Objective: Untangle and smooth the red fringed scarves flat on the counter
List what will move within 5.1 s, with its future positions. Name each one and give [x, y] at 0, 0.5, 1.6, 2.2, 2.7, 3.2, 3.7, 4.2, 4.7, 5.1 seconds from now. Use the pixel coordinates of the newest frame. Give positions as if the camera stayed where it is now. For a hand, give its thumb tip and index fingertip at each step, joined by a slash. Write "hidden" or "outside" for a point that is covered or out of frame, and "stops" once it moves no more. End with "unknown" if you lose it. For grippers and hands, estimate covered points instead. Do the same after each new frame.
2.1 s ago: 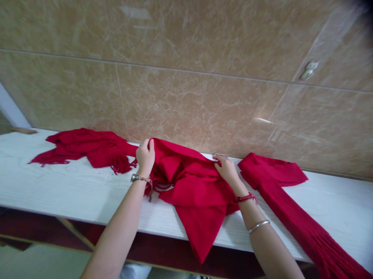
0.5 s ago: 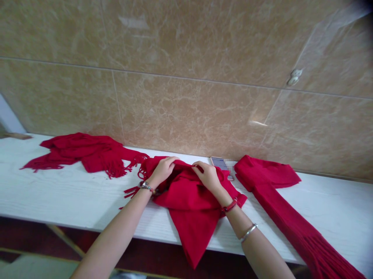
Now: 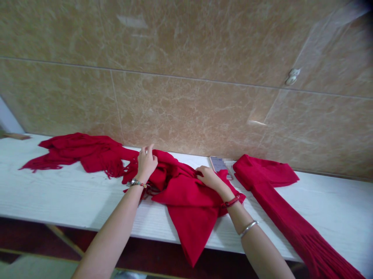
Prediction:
red fringed scarf: [185, 194] [186, 194] [185, 196] [184, 195] [178, 186] [176, 193] [168, 186] [170, 191] [169, 185] [165, 180]
left hand: [155, 154]/[156, 145] [171, 157]/[174, 157] [185, 168]/[188, 163] [171, 157]/[175, 149] [146, 148]/[150, 145] [184, 172]/[189, 164] [147, 149]/[149, 144] [177, 162]/[181, 162] [156, 147]/[157, 149] [144, 142]/[147, 145]
right hand: [197, 174]/[194, 174] [204, 166]/[200, 165] [201, 169]/[192, 164] [200, 167]/[193, 163] [205, 165]/[199, 161] [199, 167]/[192, 165] [198, 165]/[195, 166] [195, 165]/[191, 164] [202, 170]/[196, 164] [207, 172]/[201, 171]

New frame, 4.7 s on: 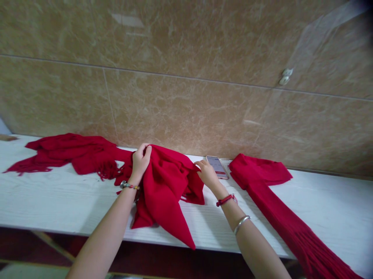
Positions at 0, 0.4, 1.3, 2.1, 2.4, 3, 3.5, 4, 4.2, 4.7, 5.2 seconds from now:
red fringed scarf: [164, 186] [160, 181] [145, 186] [163, 172] [167, 168] [110, 152] [153, 199] [167, 187] [165, 191] [161, 196] [151, 190]
left hand: [150, 147]/[152, 149] [138, 143]/[141, 145] [163, 160]/[165, 151] [157, 150]/[158, 150] [141, 147]/[141, 149] [10, 46]/[29, 64] [119, 137]/[120, 141] [140, 133]/[139, 138] [142, 142]/[141, 147] [145, 150]/[143, 153] [183, 170]/[180, 163]
right hand: [197, 171]/[192, 165] [203, 172]/[197, 171] [205, 172]/[195, 167] [256, 111]/[251, 117] [290, 79]/[285, 90] unknown

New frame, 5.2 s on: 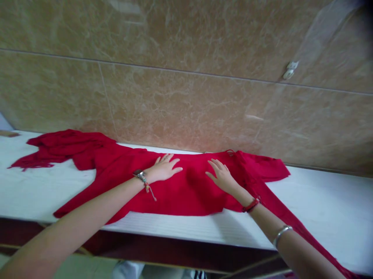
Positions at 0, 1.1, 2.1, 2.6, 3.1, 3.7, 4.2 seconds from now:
red fringed scarf: [149, 186] [124, 177] [123, 178] [124, 177] stops
left hand: [180, 167]/[178, 160] [163, 181]/[167, 173] [181, 182]/[184, 174] [181, 182]/[184, 173] [181, 182]/[184, 174] [179, 182]/[182, 174] [178, 183]/[180, 173]
right hand: [207, 172]/[208, 161] [211, 205]/[206, 191] [234, 205]/[230, 204] [225, 203]/[220, 205] [219, 192]/[213, 190] [225, 193]/[220, 190] [238, 195]/[236, 195]

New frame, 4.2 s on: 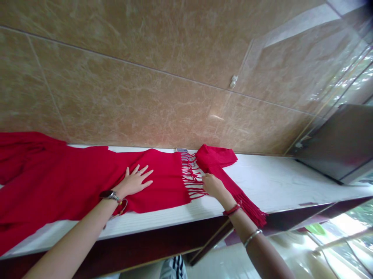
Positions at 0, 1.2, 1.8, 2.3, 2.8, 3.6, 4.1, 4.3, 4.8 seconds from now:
red fringed scarf: [87, 184] [84, 191] [86, 193] [86, 191] stops
left hand: [151, 181]/[153, 171] [146, 170]/[144, 167] [153, 173]/[152, 165] [150, 176]/[150, 168] [148, 177]/[148, 168] [147, 181]/[147, 171] [147, 183]/[147, 172] [146, 178]/[146, 169] [142, 176]/[135, 166]
right hand: [204, 182]/[202, 182] [178, 173]/[178, 170] [171, 177]/[178, 170] [158, 174]/[161, 165] [184, 176]/[186, 172] unknown

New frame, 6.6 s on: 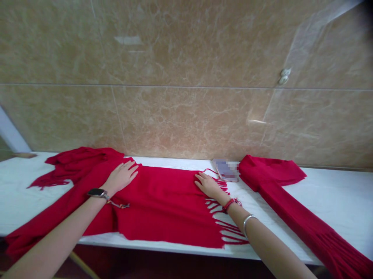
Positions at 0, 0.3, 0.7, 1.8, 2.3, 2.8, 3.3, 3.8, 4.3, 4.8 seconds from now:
red fringed scarf: [125, 200] [121, 203] [121, 205] [125, 204] [102, 214] [101, 215] [111, 204] [125, 195] [132, 190] [128, 184]
right hand: [196, 182]/[195, 175] [198, 181]/[197, 175] [199, 182]/[198, 175] [200, 167]/[198, 166] [211, 199]/[209, 201] [204, 198]/[203, 195] [211, 190]/[210, 190] [226, 168]/[223, 165] [198, 191]/[196, 180] [198, 190]/[196, 180]

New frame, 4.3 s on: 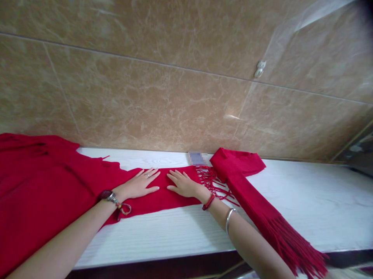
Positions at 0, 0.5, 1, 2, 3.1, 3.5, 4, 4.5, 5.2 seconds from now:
red fringed scarf: [76, 194] [69, 186] [59, 189] [79, 186] [78, 186] [79, 187] [77, 187] [77, 186] [73, 187]
left hand: [159, 188]/[161, 174] [142, 190]/[150, 176] [134, 196]/[144, 182] [170, 189]/[175, 179] stops
right hand: [167, 188]/[166, 175] [166, 187]/[167, 175] [177, 191]/[175, 180] unknown

